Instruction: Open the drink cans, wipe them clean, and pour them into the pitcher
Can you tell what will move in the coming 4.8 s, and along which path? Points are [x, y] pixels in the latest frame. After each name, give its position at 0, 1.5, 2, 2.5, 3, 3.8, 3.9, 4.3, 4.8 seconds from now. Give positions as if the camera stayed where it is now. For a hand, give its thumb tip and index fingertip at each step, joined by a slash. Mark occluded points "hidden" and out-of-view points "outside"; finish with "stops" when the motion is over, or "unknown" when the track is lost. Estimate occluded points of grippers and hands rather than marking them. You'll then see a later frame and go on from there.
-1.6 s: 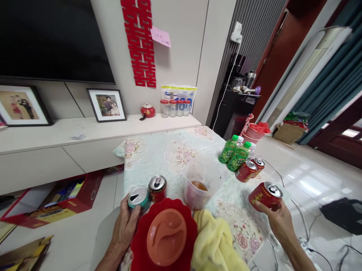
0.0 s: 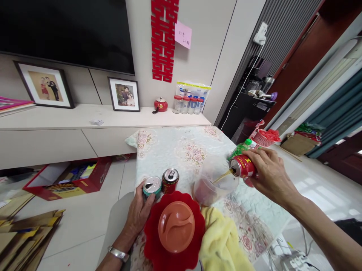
red drink can: [243, 166] [238, 165] [237, 164] [237, 163] [235, 162] [228, 168] [225, 172] [235, 163] [188, 227]
left hand: [152, 191]/[147, 181] [151, 191]/[146, 181] [152, 191]/[147, 181] [152, 191]/[147, 181] [152, 191]/[147, 181] [152, 192]/[147, 181] [152, 191]/[147, 181] [152, 192]/[148, 181] [151, 226]/[145, 183]
right hand: [252, 168]/[243, 154] [251, 162]/[235, 155] [247, 159]/[234, 153] [248, 159]/[232, 153] [250, 160]/[229, 155] [234, 164]/[220, 159] [232, 165]/[218, 161] [224, 173]/[224, 148] outside/[172, 210]

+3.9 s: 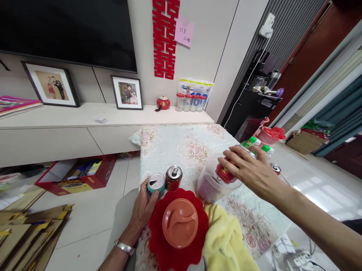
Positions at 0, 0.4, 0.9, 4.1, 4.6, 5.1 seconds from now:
red drink can: [228, 170] [239, 161] [190, 224] [154, 167] stops
red drink can: [254, 179] [254, 179] [254, 179] [253, 189] [253, 188] [261, 193]
left hand: [156, 189]/[150, 178] [156, 189]/[151, 178] [155, 223]/[148, 181] [143, 171]/[146, 170] [143, 172]/[143, 168] [140, 180]/[144, 173]
right hand: [236, 163]/[221, 159] [228, 171]/[228, 146] outside/[175, 208] [247, 194]/[250, 189] [241, 186]/[255, 184] [252, 194]/[259, 193]

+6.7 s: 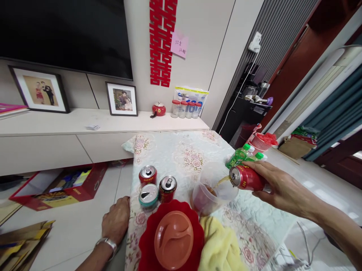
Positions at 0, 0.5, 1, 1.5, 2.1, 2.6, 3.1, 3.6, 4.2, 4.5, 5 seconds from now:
red drink can: [247, 178] [246, 175] [244, 174] [240, 173] [236, 171] [237, 169] [237, 166] [237, 165] [236, 165] [229, 174] [226, 175]
left hand: [126, 206]/[130, 205] [126, 205]/[130, 205] [127, 205]/[130, 206] [127, 202]/[130, 202] [190, 213]/[204, 199] [203, 210]/[217, 197] [205, 209]/[217, 198] [206, 211]/[217, 198] stops
right hand: [256, 185]/[241, 165] [257, 181]/[240, 162] [254, 177]/[237, 162] [251, 172]/[232, 163] [251, 169]/[228, 162] [253, 168]/[231, 160] [256, 168]/[229, 158] [257, 167]/[230, 158] [255, 166]/[230, 157] [248, 171]/[224, 163] [240, 175]/[219, 170]

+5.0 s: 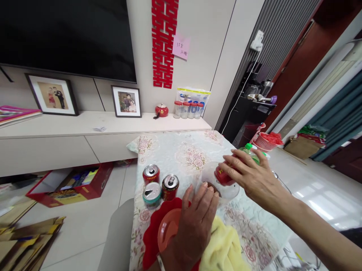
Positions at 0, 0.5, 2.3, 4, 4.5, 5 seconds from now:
red drink can: [227, 173] [229, 175] [190, 183] [188, 185] stops
red drink can: hidden [275, 179] [275, 179] [269, 195] [269, 195] [259, 178]
left hand: [208, 207]/[219, 195] [205, 206]/[219, 194] [192, 184]/[194, 169] unknown
right hand: [241, 173]/[221, 168] [243, 174]/[224, 163] [261, 239]/[254, 223] [252, 193]/[261, 194] [252, 198]/[262, 187] [251, 183]/[257, 166]

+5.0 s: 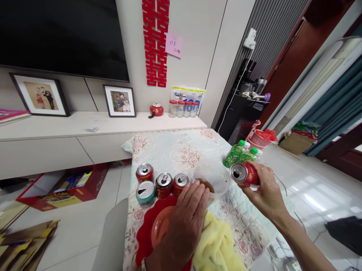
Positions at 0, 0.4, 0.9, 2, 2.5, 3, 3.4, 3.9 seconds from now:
red drink can: [245, 174] [237, 171] [237, 170] [233, 169] [230, 168] [226, 167] [223, 166] [222, 166]
right hand: [242, 179]/[246, 163] [242, 175]/[238, 159] [244, 172]/[236, 157] [239, 167]/[232, 157] [238, 166]/[228, 156] [235, 165]/[223, 156] [231, 164]/[220, 155] [231, 164]/[216, 157]

